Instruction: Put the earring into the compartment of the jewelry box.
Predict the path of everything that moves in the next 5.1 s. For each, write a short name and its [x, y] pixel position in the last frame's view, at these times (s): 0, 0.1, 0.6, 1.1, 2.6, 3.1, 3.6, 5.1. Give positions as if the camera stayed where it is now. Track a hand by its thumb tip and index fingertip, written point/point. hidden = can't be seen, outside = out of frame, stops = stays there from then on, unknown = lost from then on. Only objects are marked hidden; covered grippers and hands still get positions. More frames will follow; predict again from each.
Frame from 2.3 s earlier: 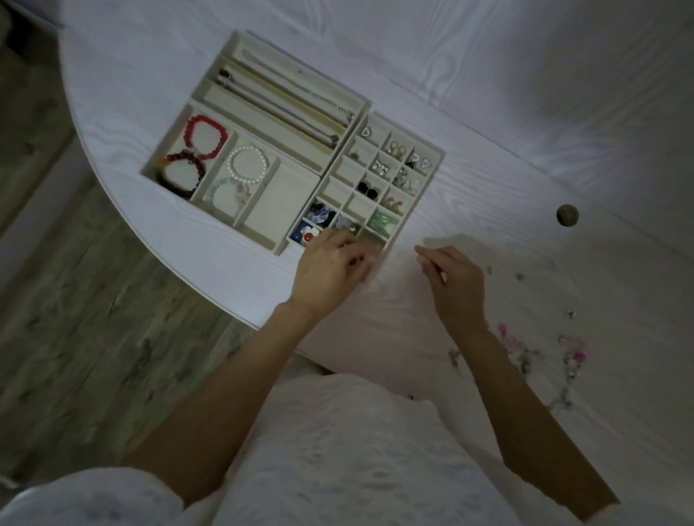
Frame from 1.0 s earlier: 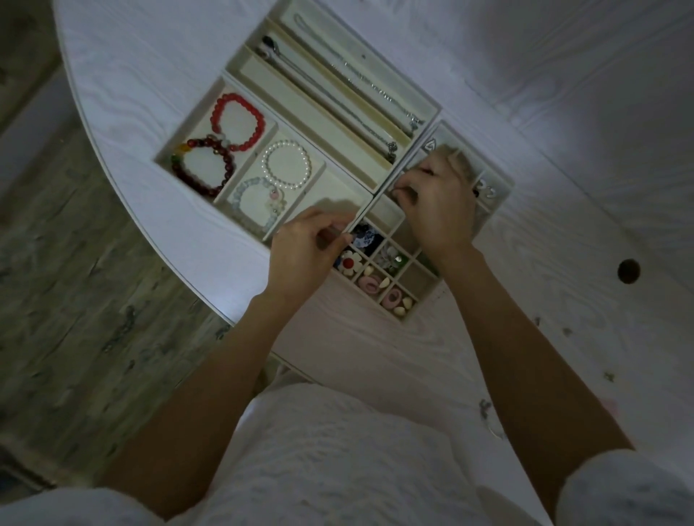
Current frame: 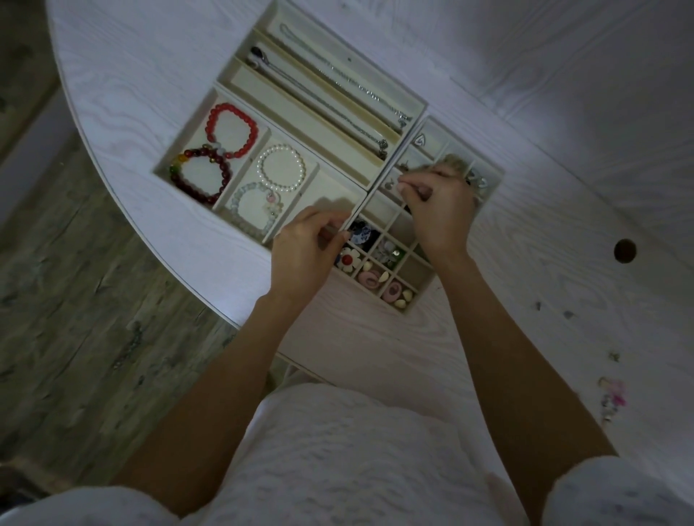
small dark metal stud earring: [538, 306] [538, 306] [538, 306] [536, 301] [422, 166] [410, 169] stops
small silver stud earring: [568, 314] [568, 314] [568, 314] hidden hidden hidden hidden [523, 292]
left hand: [347, 231]/[346, 213] [346, 230]/[344, 213] [367, 250]/[360, 214] [343, 228]/[345, 210] [342, 232]/[349, 205] [341, 231]/[348, 206] [340, 232]/[347, 207] [432, 269]/[443, 243]
right hand: [401, 181]/[401, 174] [413, 184]/[414, 178] [507, 344]/[524, 323] [538, 301]/[536, 298] [432, 155]/[429, 159] [414, 161]/[420, 169] [424, 164]/[423, 179] [524, 300]/[519, 296]

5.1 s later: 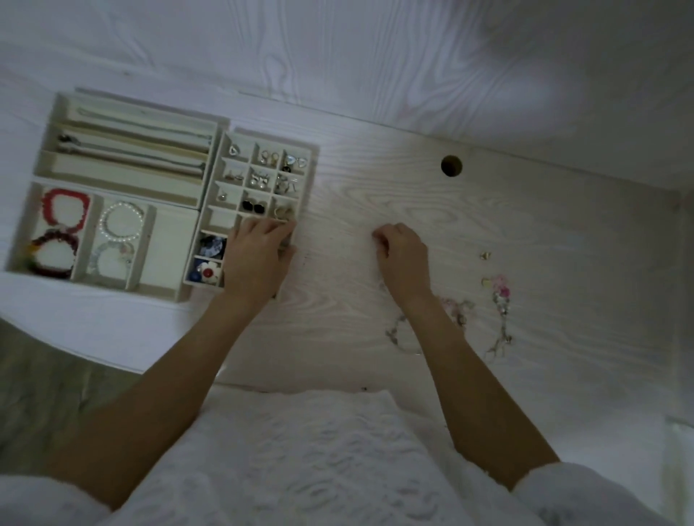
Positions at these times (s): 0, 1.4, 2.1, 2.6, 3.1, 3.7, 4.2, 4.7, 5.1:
small silver stud earring: [375, 235] [292, 203] [229, 195] stops
small shiny metal earring: [485, 256] [485, 256] [485, 256] [485, 256] [485, 256] [485, 256] [485, 256] [456, 258] [395, 274]
left hand: [288, 250]/[286, 225] [189, 239]/[185, 224] [190, 242]/[187, 220] [187, 237]/[186, 221] [187, 237]/[187, 222] [216, 239]/[211, 227] [279, 265]/[278, 237] [281, 261]/[285, 235] [278, 266]/[287, 239]
right hand: [381, 242]/[378, 240] [295, 205]/[291, 199] [231, 190]/[232, 187] [234, 181]/[236, 191] [226, 188]/[227, 191] [283, 210]/[285, 208] [479, 302]/[496, 281] [459, 263]/[457, 260] [395, 273]/[397, 272]

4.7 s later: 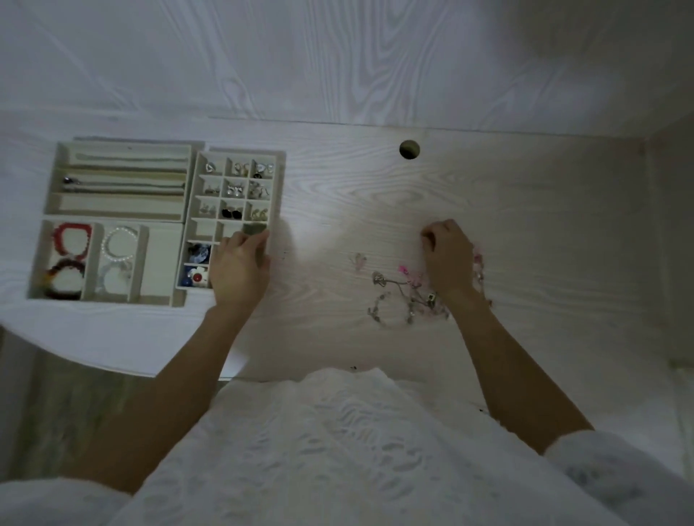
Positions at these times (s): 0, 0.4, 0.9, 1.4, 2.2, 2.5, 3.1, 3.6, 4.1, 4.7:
small shiny metal earring: [425, 233] [367, 255] [300, 247] [298, 240] [277, 224] [203, 222] [194, 233] [204, 234] [196, 235] [201, 232]
left hand: [260, 257]/[261, 234] [258, 262]/[263, 238] [255, 251]/[260, 237] [184, 251]/[175, 233] [181, 249]/[180, 241] [180, 247]/[181, 239] [179, 247]/[180, 238] [179, 247]/[181, 236] [180, 247]/[181, 239] [179, 248]/[179, 243]
right hand: [428, 237]/[427, 235] [367, 254]/[369, 253] [299, 244]/[307, 244] [302, 240]/[300, 236] [279, 223]/[280, 224] [209, 222]/[211, 222] [210, 220]/[212, 218] [216, 233]/[212, 230] [201, 231]/[200, 225] [359, 257]/[367, 249]

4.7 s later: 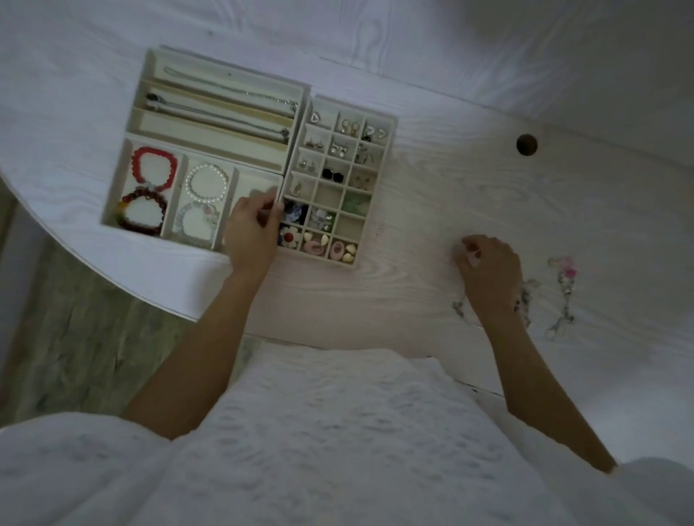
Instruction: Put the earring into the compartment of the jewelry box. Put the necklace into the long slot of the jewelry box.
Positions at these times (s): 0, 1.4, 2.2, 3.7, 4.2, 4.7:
clear crystal earring: [460, 249] [337, 224] [350, 221] [338, 224] stops
pink flower earring: [497, 272] [497, 272] [497, 272] [497, 272] [492, 270] [516, 267]
dark chain necklace with pendant: [483, 281] [483, 281] [483, 281] [482, 289] [479, 284] [488, 299]
left hand: [277, 202]/[273, 195] [278, 202]/[278, 189] [334, 228]/[332, 230] [454, 295]/[463, 276] [452, 293]/[452, 279] [463, 275]/[459, 270]
right hand: [459, 250]/[465, 243] [354, 234]/[353, 230] [368, 234]/[370, 233] [523, 298]/[521, 297] [491, 261]/[495, 261] [507, 263]/[506, 263]

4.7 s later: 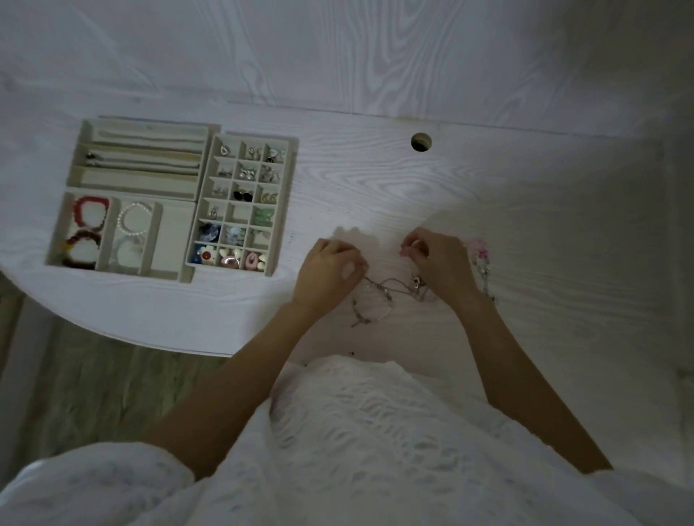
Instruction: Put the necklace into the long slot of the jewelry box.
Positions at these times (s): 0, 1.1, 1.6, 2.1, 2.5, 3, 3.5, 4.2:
pink flower earring: [406, 251] [234, 207] [237, 211] [238, 214] [239, 214] [240, 218] [230, 215] [241, 218]
left hand: [363, 266]/[361, 263] [227, 217]/[227, 209] [203, 204]/[215, 205] [212, 221]/[226, 210] [203, 201]/[208, 201] [205, 221]/[213, 218] [207, 217]/[215, 208] [226, 223]/[227, 214]
right hand: [403, 249]/[402, 249] [232, 199]/[237, 201] [255, 205]/[252, 202] [256, 226]/[248, 221] [251, 221]/[251, 220] [236, 203]/[244, 210] [233, 213]/[236, 215] [245, 216]/[245, 212]

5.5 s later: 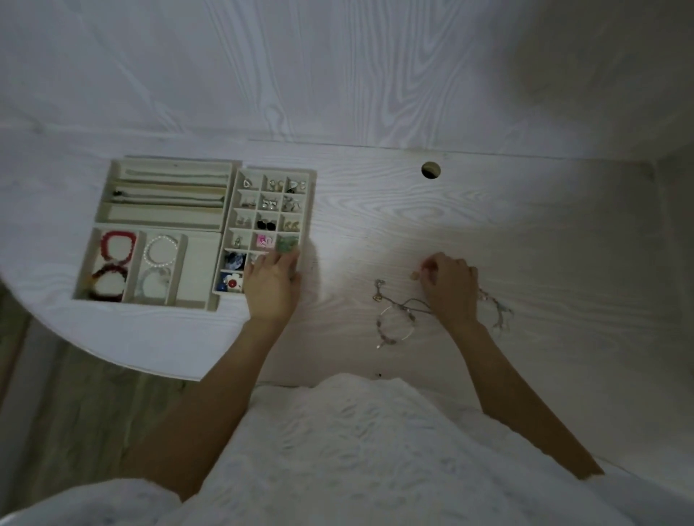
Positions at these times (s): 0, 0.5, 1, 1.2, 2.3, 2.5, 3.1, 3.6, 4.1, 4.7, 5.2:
pink flower earring: [427, 266] [371, 240] [252, 230] [252, 238] [254, 240] [262, 240] stops
small gold earring: [414, 275] [414, 275] [414, 275] [414, 275] [414, 275] [414, 275] [414, 275] [368, 264] [321, 254] [321, 251] [211, 200]
left hand: [290, 280]/[292, 258] [289, 269]/[289, 262] [237, 256]/[236, 243] [241, 260]/[239, 249] [251, 250]/[247, 246] [252, 249]/[245, 245] [293, 268]/[284, 255] [298, 279]/[292, 263] [298, 280]/[290, 263] [265, 254]/[261, 247] [224, 253]/[217, 241]
right hand: [426, 270]/[425, 270] [372, 248]/[369, 242] [262, 238]/[265, 236] [261, 243]/[262, 239] [266, 245]/[271, 248] [270, 247]/[275, 249] [377, 254]/[373, 247] [385, 267]/[386, 266] [345, 258]/[348, 260] [345, 259]/[341, 257] [262, 211]/[252, 207]

